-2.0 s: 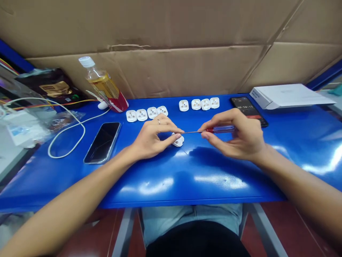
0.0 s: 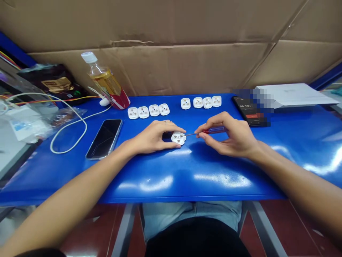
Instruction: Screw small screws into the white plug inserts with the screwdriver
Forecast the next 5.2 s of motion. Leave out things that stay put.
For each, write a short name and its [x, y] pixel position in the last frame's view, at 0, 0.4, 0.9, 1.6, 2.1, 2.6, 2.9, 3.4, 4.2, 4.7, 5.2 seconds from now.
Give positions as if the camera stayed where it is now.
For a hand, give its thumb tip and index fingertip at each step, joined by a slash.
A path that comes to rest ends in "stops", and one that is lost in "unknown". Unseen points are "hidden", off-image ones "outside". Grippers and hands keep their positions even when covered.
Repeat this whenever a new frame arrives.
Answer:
right hand: [201, 138]/[203, 131] [201, 138]/[202, 131] [199, 139]/[200, 132] [201, 129]/[201, 127] [201, 133]/[203, 130] [203, 131]/[204, 127] [202, 132]/[203, 126] [201, 136]/[200, 129] [201, 134]/[201, 126] [201, 134]/[202, 125] [202, 132]/[202, 124]

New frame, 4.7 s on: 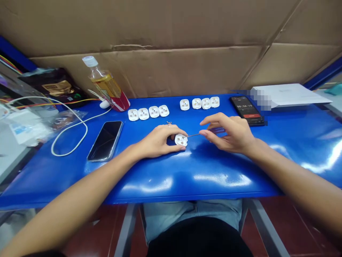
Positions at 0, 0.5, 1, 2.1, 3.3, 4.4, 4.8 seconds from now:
left hand: [187, 149]/[189, 137] [187, 149]/[190, 137] [187, 150]/[190, 137] [187, 149]/[190, 137] [188, 150]/[190, 139] [171, 127]/[169, 125] [171, 126]/[169, 127]
right hand: [201, 134]/[201, 125] [202, 132]/[202, 124] [202, 134]/[201, 130] [205, 135]/[205, 133] [205, 135]/[202, 130] [208, 128]/[203, 120] [208, 128]/[203, 121]

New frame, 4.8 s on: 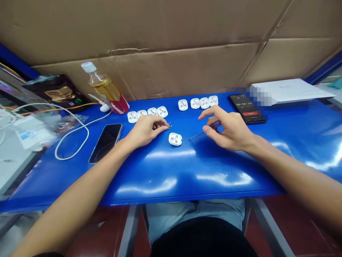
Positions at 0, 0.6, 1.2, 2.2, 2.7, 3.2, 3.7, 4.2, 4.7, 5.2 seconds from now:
screwdriver with red and blue handle: [208, 129] [208, 129] [208, 129] [208, 131] [207, 130] [207, 130] [199, 123] [193, 129] stops
left hand: [169, 127]/[168, 128] [167, 126]/[165, 127] [163, 129]/[162, 130] [164, 128]/[163, 129] [159, 136]/[158, 135] [159, 136]/[160, 137] [162, 136]/[161, 137] [167, 131]/[166, 132] [167, 131]/[166, 133] [167, 130]/[167, 128]
right hand: [205, 128]/[201, 121] [205, 128]/[201, 122] [206, 129]/[202, 123] [206, 129]/[202, 124] [205, 129]/[201, 124] [204, 129]/[201, 125] [199, 126]/[196, 123] [189, 132]/[186, 130] stops

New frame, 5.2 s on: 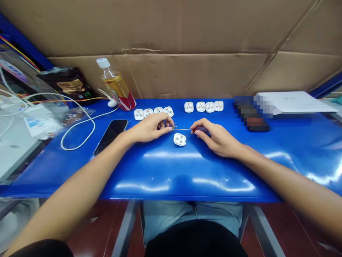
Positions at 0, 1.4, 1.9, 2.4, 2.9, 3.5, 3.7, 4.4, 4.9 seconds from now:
screwdriver with red and blue handle: [199, 129] [205, 126] [210, 130] [209, 133] stops
small metal screw: [174, 129] [180, 127] [183, 134] [183, 135] stops
left hand: [173, 129]/[173, 127] [180, 130]/[181, 129] [178, 147]/[181, 133] [181, 144]/[183, 133] stops
right hand: [196, 132]/[192, 130] [207, 128]/[203, 126] [210, 131]/[206, 132] [208, 134]/[205, 136] [207, 134]/[204, 135] [206, 135]/[204, 135] stops

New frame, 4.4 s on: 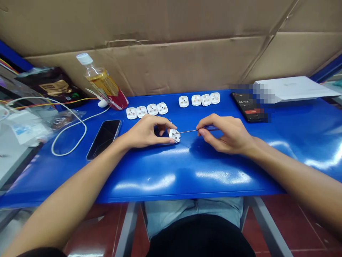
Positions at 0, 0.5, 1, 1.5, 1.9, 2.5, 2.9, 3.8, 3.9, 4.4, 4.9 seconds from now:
right hand: [200, 132]/[197, 132] [200, 133]/[197, 129] [198, 134]/[197, 131] [198, 134]/[199, 131] [199, 133]/[197, 130] [199, 133]/[198, 129] [199, 133]/[198, 128] [201, 133]/[198, 126] [200, 133]/[198, 126] [202, 132]/[199, 124] [202, 132]/[199, 122]

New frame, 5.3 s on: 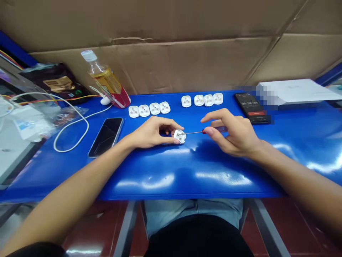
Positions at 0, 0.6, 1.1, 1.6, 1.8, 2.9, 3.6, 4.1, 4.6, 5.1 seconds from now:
right hand: [205, 131]/[201, 121] [203, 130]/[202, 121] [205, 128]/[202, 121] [202, 129]/[200, 121] [202, 128]/[201, 121] [202, 128]/[204, 119] [205, 125]/[205, 121] [203, 128]/[205, 123] [203, 130]/[206, 125] [202, 127]/[209, 127]

